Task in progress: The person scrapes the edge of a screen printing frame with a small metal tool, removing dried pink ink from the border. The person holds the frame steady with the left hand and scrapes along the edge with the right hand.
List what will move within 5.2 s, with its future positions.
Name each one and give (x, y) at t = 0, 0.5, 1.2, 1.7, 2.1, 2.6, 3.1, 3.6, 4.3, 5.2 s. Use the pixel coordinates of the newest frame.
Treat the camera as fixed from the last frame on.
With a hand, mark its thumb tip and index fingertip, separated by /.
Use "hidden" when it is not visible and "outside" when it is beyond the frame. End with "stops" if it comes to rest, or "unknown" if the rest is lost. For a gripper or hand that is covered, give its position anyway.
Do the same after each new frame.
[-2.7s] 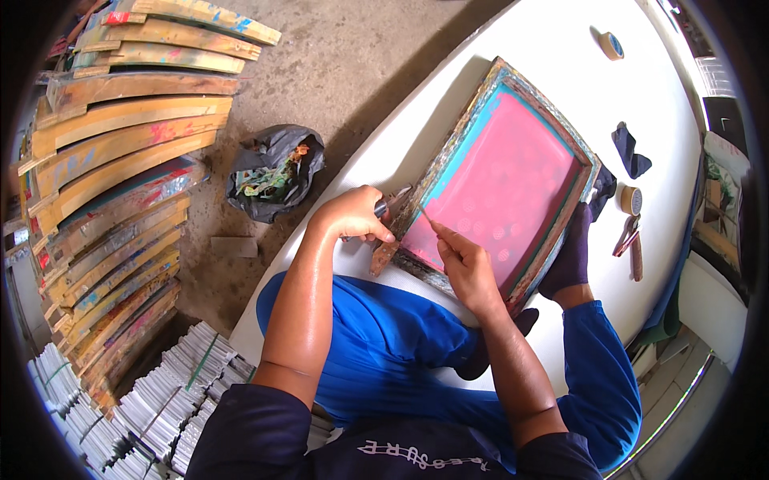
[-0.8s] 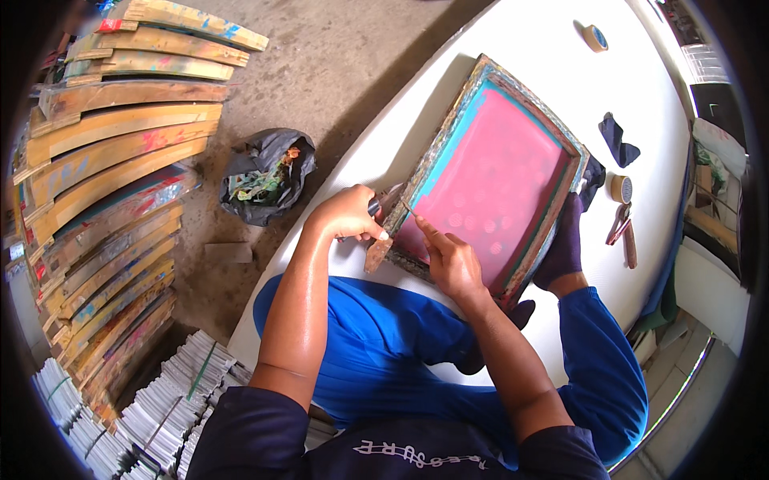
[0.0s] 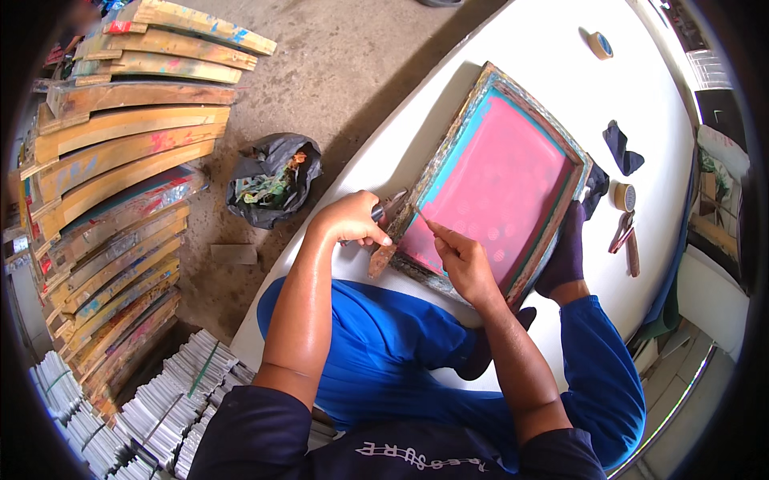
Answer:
right hand: (437, 240)/(430, 227) (437, 237)/(432, 220) (429, 238)/(427, 222) (431, 237)/(421, 222) (438, 231)/(423, 225) (441, 229)/(437, 212) (439, 229)/(435, 211) (431, 224)/(427, 208) (439, 239)/(434, 220) (435, 233)/(433, 214)

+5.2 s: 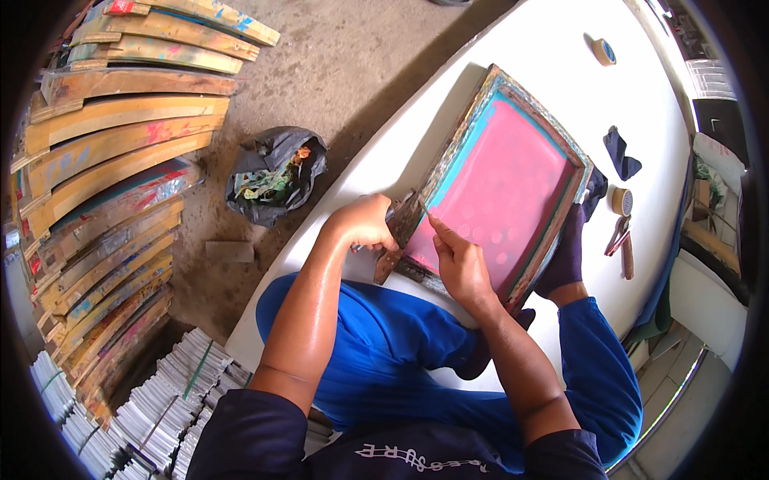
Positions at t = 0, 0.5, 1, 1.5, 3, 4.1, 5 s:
thin screwdriver-like scraping tool: (430, 217) (432, 216) (430, 224) (428, 226) (413, 202) (432, 220) (434, 222)
right hand: (438, 234)/(436, 214) (443, 229)/(438, 209) (442, 245)/(437, 227) (441, 247)/(435, 231) (430, 226)/(424, 205) (441, 244)/(434, 227) (446, 234)/(434, 221)

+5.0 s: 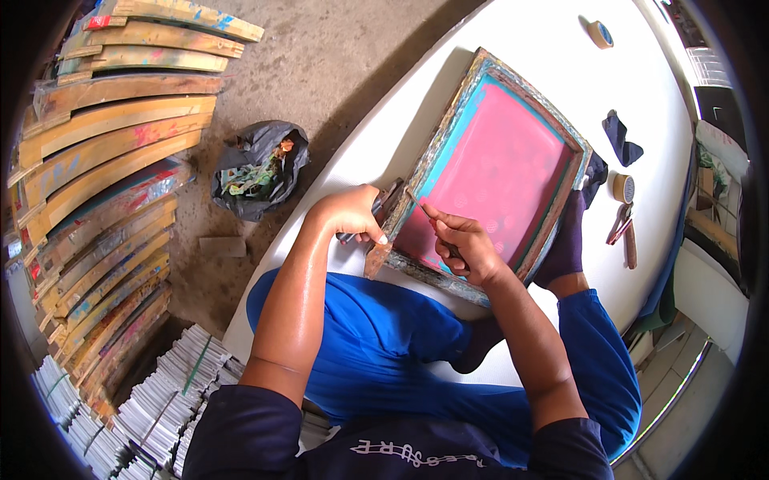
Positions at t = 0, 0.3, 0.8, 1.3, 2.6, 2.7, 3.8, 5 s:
thin screwdriver-like scraping tool: (425, 211) (424, 206) (430, 208) (432, 201) (431, 209) (432, 212) (420, 195) (418, 223)
left hand: (381, 243)/(378, 222) (383, 241)/(377, 223) (384, 243)/(378, 220) (381, 243)/(378, 222) (383, 245)/(382, 223) (383, 246)/(382, 224) (389, 239)/(381, 220) (388, 220)/(377, 207)
right hand: (438, 223)/(425, 209) (437, 225)/(432, 200) (443, 219)/(428, 205) (444, 220)/(438, 202) (441, 214)/(427, 203) (443, 213)/(427, 204) (429, 212)/(424, 193) (431, 246)/(425, 226)

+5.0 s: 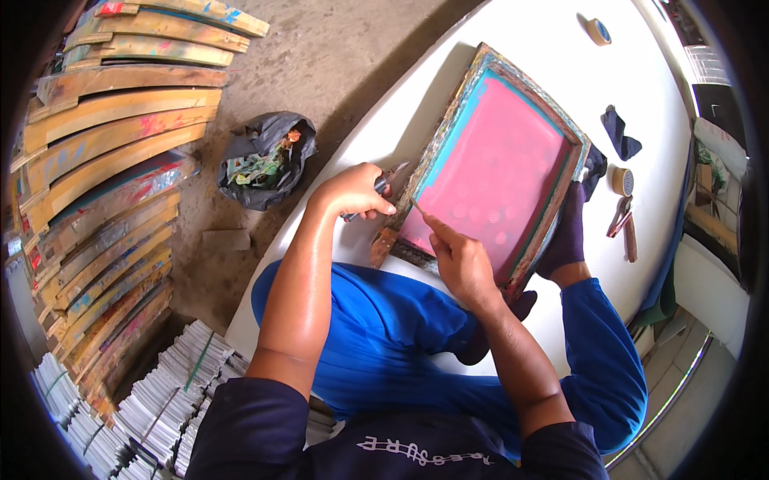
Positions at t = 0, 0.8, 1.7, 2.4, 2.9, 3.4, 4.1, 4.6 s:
thin screwdriver-like scraping tool: (423, 214) (413, 235) (408, 228) (408, 218) (418, 219) (420, 231) (423, 214) (421, 215)
dark-handled metal pliers: (382, 184) (386, 187) (384, 173) (378, 187) (388, 206) (375, 213) (380, 213) (385, 213)
left hand: (393, 211)/(382, 198) (389, 213)/(381, 200) (392, 192)/(390, 189) (393, 209)/(381, 198) (400, 229)/(385, 213) (399, 232)/(392, 218) stops
right hand: (436, 235)/(430, 216) (426, 259)/(418, 236) (417, 253)/(411, 230) (415, 235)/(413, 215) (426, 236)/(424, 212) (428, 227)/(413, 219) (440, 236)/(428, 213) (434, 243)/(426, 221)

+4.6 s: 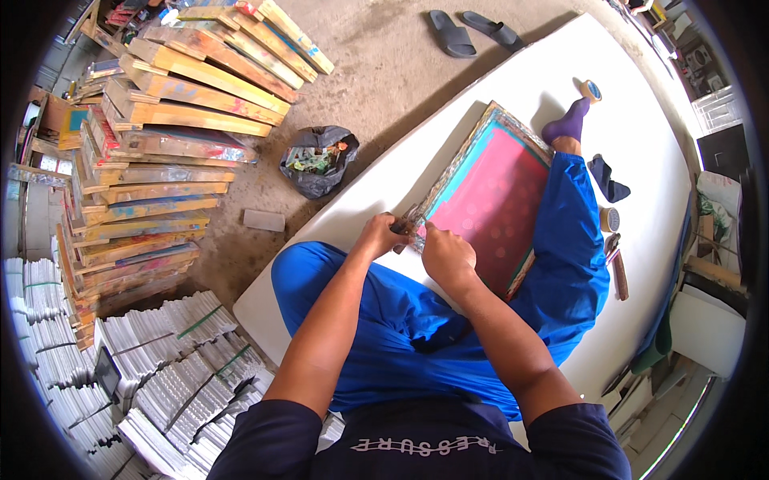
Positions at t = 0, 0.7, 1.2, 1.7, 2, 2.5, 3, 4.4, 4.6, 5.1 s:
thin screwdriver-like scraping tool: (427, 223) (427, 224) (427, 223) (433, 216) (434, 216) (430, 217) (432, 216) stops
right hand: (434, 245)/(431, 230) (434, 238)/(431, 224) (434, 228)/(429, 213) (440, 228)/(436, 216) (442, 231)/(436, 219) (436, 232)/(432, 219) (439, 228)/(434, 214) (445, 224)/(440, 212) (445, 225)/(441, 213) (444, 231)/(438, 214)

